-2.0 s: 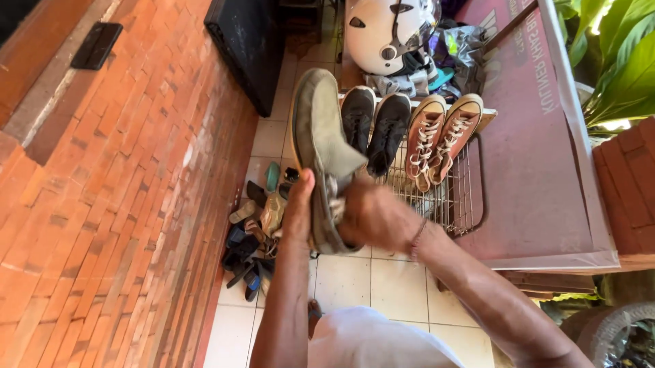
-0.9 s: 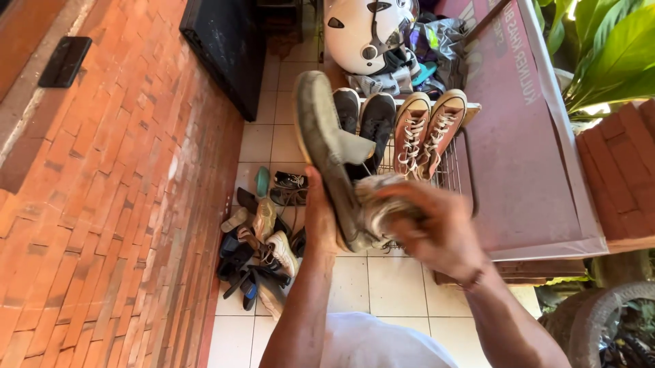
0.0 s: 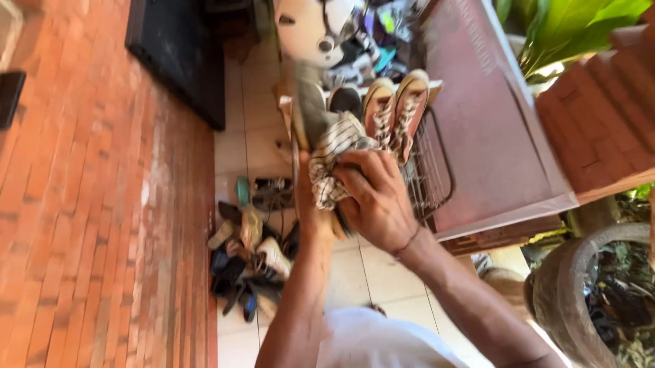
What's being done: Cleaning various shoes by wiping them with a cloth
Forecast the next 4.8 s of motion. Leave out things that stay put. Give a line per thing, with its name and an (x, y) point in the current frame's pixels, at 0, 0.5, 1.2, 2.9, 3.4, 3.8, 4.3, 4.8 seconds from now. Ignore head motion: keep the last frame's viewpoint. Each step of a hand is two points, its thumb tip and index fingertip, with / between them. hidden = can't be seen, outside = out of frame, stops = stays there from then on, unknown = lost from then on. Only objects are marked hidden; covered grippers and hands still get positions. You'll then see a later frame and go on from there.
olive green loafer: (312, 133) (332, 154) (371, 146) (320, 152) (367, 157) (391, 154) (373, 148) (339, 156)
checkered cloth: (336, 158) (398, 176) hidden (348, 191) (410, 157) (431, 173) (420, 189) (318, 211)
left hand: (298, 157)/(346, 182) (312, 148)/(343, 139) (383, 164)/(367, 154) (302, 148)/(341, 134) (351, 171)/(364, 162) (370, 177)/(366, 172) (375, 177)/(375, 151) (351, 201)/(337, 196)
right hand: (344, 188)/(332, 180) (425, 204)/(417, 191) (393, 214)/(382, 199) (359, 212)/(341, 200) (392, 165)/(376, 166) (383, 180)/(400, 179) (384, 201)/(406, 210) (347, 240)/(336, 208)

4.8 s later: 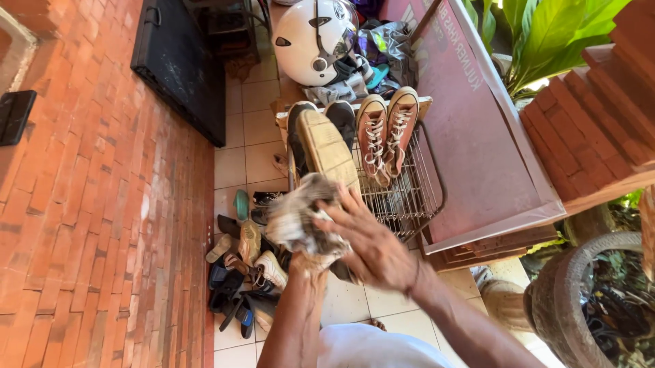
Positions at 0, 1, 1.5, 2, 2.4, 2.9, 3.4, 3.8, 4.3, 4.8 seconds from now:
olive green loafer: (330, 169) (315, 188) (307, 182) (294, 169) (280, 172) (279, 174) (367, 178) (281, 189) (309, 182) (296, 170)
checkered cloth: (305, 220) (346, 192) (348, 191) (331, 177) (351, 217) (391, 186) (327, 165) (355, 210) (342, 219) (335, 230)
left hand: (343, 213)/(328, 208) (329, 189)/(334, 193) (316, 174)/(321, 173) (291, 189)/(300, 177) (271, 195)/(279, 177) (273, 219)/(277, 186) (284, 201)/(299, 182) (270, 180)/(277, 186) (279, 195)/(303, 196) (268, 205)/(306, 191)
right hand: (334, 247)/(323, 216) (342, 220)/(333, 208) (345, 193)/(342, 189) (326, 210)/(323, 172) (347, 194)/(342, 212) (367, 192)/(363, 197) (322, 211)/(320, 185) (357, 219)/(347, 214) (347, 231)/(353, 234) (342, 230)/(327, 221)

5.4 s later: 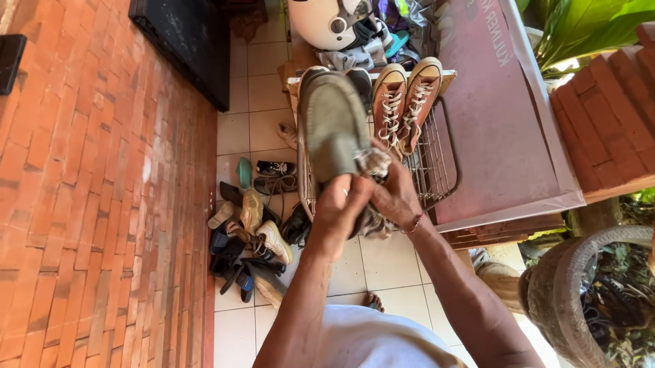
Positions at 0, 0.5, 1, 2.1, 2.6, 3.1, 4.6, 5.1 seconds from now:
olive green loafer: (336, 143) (327, 155) (326, 164) (303, 162) (277, 149) (303, 134) (296, 145) (317, 124)
checkered cloth: (374, 174) (376, 166) (302, 170) (374, 197) (341, 174) (337, 180) (340, 176) (349, 196)
left hand: (352, 185)/(366, 174) (317, 152)/(344, 159) (302, 165)/(357, 165) (276, 174)/(305, 180) (254, 161)/(295, 146) (285, 132)/(291, 138) (285, 135)/(293, 143) (301, 118)/(302, 121)
right hand: (355, 176)/(367, 140) (352, 166)/(363, 165) (329, 183)/(317, 168) (336, 215)/(332, 223) (361, 168)/(356, 172) (333, 154)/(340, 150) (333, 164)/(333, 153) (338, 183)/(336, 171)

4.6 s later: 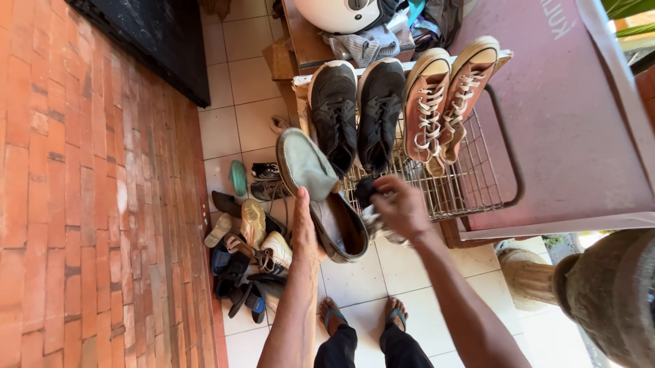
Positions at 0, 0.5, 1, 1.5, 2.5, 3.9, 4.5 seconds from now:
olive green loafer: (320, 192) (384, 201) (421, 246) (408, 267) (418, 272) (469, 204) (363, 172)
checkered cloth: (381, 222) (477, 354) outside outside outside (462, 285) (378, 227)
black sock: (365, 191) (436, 289) (483, 356) outside hidden hidden hidden
left hand: (307, 185)/(313, 185) (370, 211)/(347, 183) (431, 278)/(384, 225) (438, 316)/(379, 249) (381, 284)/(428, 266) (529, 262)/(443, 180) (357, 206)/(343, 172)
right hand: (369, 206)/(367, 190) (448, 324)/(444, 305) outside/(482, 353) outside (518, 364)/outside (476, 246)/(477, 242) (387, 205)/(383, 191)

